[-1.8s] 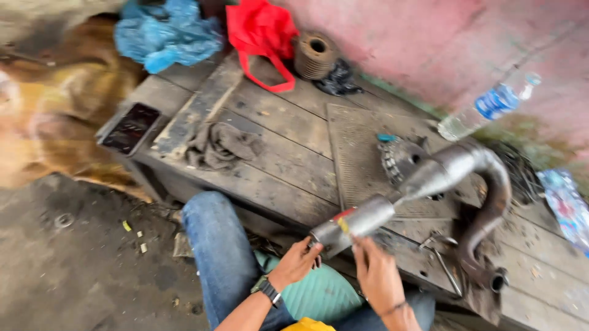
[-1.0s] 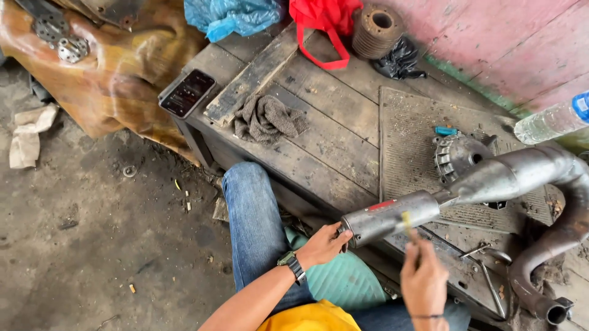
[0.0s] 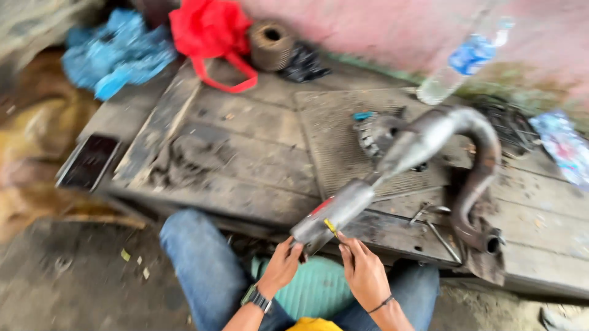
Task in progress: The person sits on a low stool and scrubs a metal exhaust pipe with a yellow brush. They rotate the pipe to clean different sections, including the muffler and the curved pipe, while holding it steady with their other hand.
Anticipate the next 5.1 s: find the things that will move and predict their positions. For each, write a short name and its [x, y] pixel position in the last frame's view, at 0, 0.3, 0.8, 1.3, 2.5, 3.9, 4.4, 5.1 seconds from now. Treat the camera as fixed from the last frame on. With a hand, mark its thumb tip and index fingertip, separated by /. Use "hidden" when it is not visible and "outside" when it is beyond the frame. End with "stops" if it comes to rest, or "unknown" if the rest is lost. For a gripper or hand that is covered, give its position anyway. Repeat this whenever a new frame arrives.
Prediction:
metal exhaust pipe with muffler: [408, 150] [406, 148] [410, 150] [407, 145] [404, 147] [398, 143] [411, 148] [406, 150]
yellow brush: [334, 231] [328, 233] [328, 236] [365, 208] [335, 246] [341, 229] [345, 228] [339, 234]
left hand: [302, 242]/[307, 250] [298, 241]/[306, 256] [300, 242]/[304, 258] [300, 245]/[302, 261] [298, 244]/[302, 249] [284, 233]/[290, 243] [297, 236]/[297, 250] [299, 240]/[298, 253]
right hand: [346, 245]/[343, 231] [344, 246]/[342, 246] [341, 250]/[335, 238] [364, 233]/[362, 230] [338, 256]/[338, 243] [343, 249]/[344, 233] [349, 241]/[348, 247] [339, 244]/[342, 248]

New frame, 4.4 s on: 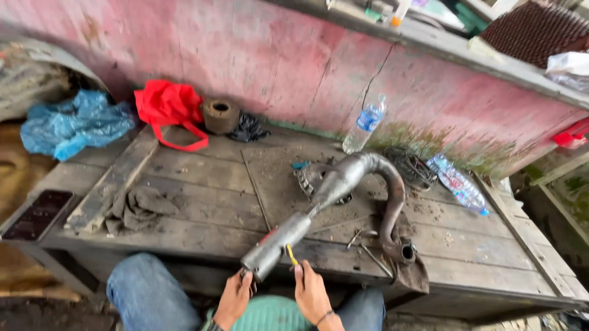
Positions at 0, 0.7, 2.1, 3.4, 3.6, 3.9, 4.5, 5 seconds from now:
yellow brush: [293, 257] [288, 264] [295, 248] [285, 260] [291, 251] [290, 247] [338, 216] [320, 219]
left hand: [250, 271]/[251, 286] [251, 271]/[252, 287] [251, 272]/[253, 288] [250, 275]/[257, 285] [250, 274]/[256, 286] [251, 275]/[257, 285] [265, 258]/[252, 246] [294, 252]/[280, 221]
right hand: [297, 267]/[297, 274] [289, 273]/[293, 277] [293, 259]/[298, 267] [293, 269]/[296, 269] [292, 262]/[298, 266] [294, 255]/[298, 262] [337, 222]/[338, 215] [324, 233]/[321, 216]

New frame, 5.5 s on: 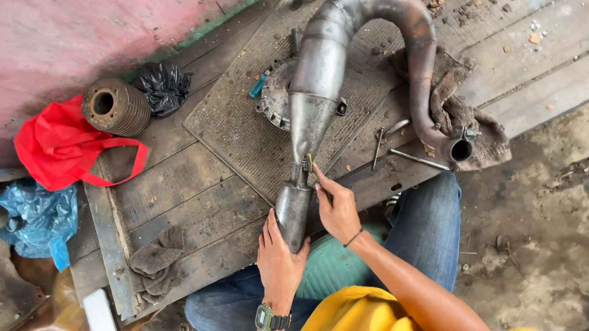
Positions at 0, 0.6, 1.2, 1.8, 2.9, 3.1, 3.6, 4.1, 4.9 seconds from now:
yellow brush: [313, 169] [313, 171] [311, 171] [313, 169] [328, 180] [327, 177] [330, 181] [320, 181] [330, 180]
right hand: [319, 190]/[315, 168] [320, 191]/[314, 169] [315, 196]/[312, 173] [321, 193]/[314, 170] [312, 181]/[318, 183] [310, 180]/[323, 183] [310, 182]/[326, 186] [303, 180]/[316, 186] [313, 181]/[329, 184]

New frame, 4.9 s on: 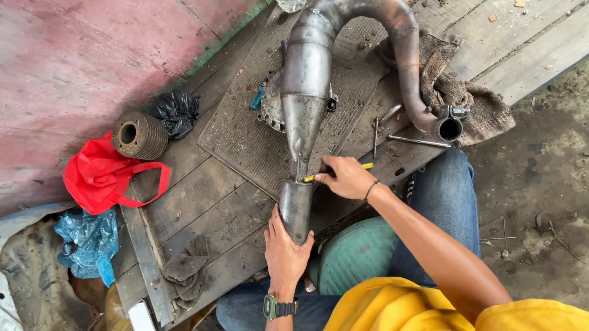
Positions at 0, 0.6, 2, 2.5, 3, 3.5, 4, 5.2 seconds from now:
metal exhaust pipe with muffler: [304, 104] [304, 104] [304, 104] [304, 105] [301, 99] [306, 120] [305, 127] [300, 131]
yellow brush: [331, 173] [329, 167] [320, 158] [322, 154] [329, 140] [341, 166] [339, 163] [336, 157]
left hand: [311, 234]/[275, 207] [310, 234]/[275, 207] [309, 234]/[274, 207] [310, 234]/[275, 207] [310, 235]/[275, 207] [339, 253]/[299, 228] stops
right hand: [315, 176]/[331, 177] [310, 178]/[325, 175] [302, 167]/[315, 163] [303, 156]/[319, 159] [309, 140]/[325, 144] [326, 171]/[345, 169] [328, 169]/[344, 168] [328, 163]/[341, 161]

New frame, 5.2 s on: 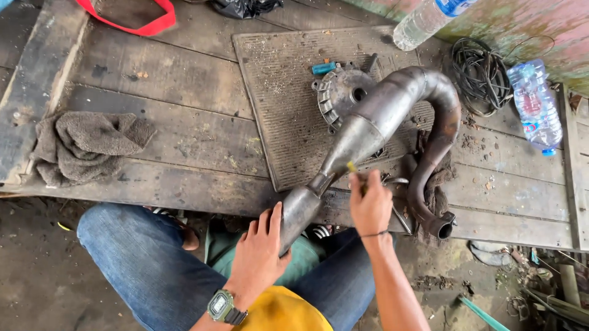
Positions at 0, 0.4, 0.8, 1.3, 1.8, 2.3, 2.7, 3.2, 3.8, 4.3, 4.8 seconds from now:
yellow brush: [360, 177] [347, 185] [364, 176] [362, 178] [352, 185] [360, 188] [349, 194] [364, 185] [370, 177] [374, 170] [377, 166]
right hand: [351, 176]/[359, 184] [339, 186]/[351, 190] [353, 174]/[362, 183] [352, 177]/[360, 185] [345, 182]/[352, 189] [347, 185]/[357, 191] [343, 187]/[352, 192] [349, 181]/[359, 183] [347, 181]/[353, 178] [346, 177]/[352, 169] [346, 178]/[356, 167]

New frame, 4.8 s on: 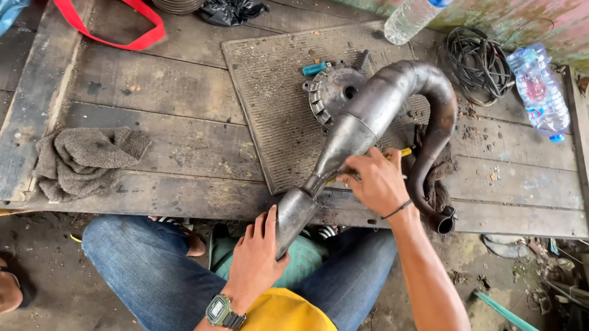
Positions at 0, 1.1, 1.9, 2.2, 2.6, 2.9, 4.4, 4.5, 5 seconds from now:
yellow brush: [370, 164] [379, 165] [354, 157] [345, 161] [363, 149] [362, 148] [347, 165] [358, 153] [363, 160]
right hand: [339, 177]/[349, 166] [347, 177]/[352, 171] [325, 171]/[332, 158] [319, 173]/[330, 161] [330, 165]/[345, 155] [324, 168]/[337, 155] [315, 177]/[332, 163] [319, 171]/[334, 160] [330, 169]/[344, 157]

